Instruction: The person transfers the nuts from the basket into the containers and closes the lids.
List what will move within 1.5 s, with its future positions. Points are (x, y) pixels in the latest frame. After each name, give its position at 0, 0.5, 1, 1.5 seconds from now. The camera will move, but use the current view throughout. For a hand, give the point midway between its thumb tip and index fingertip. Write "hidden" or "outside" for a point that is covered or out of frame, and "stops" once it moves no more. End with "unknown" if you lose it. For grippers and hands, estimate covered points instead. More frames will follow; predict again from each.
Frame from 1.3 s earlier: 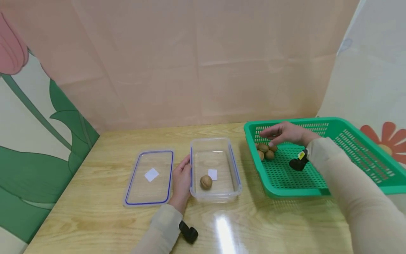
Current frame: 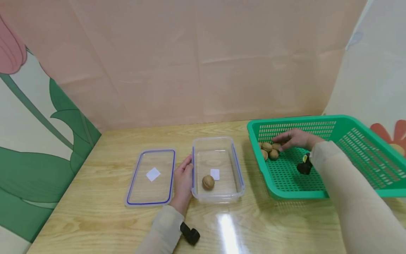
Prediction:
brown walnut: hidden (278, 149) (279, 148) (275, 137)

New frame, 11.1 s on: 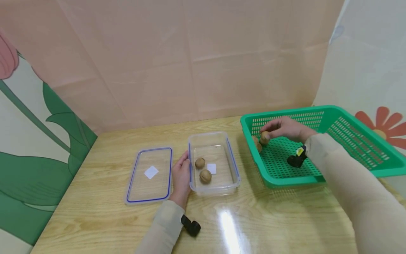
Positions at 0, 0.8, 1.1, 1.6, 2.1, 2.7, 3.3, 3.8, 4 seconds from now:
brown walnut: (265, 136) (246, 126) (237, 124) (219, 130) (207, 140) (199, 151) (197, 158) stops
right hand: (271, 134) (251, 124) (242, 122) (225, 128) (211, 138) (203, 150) (201, 158) (201, 154) (203, 148)

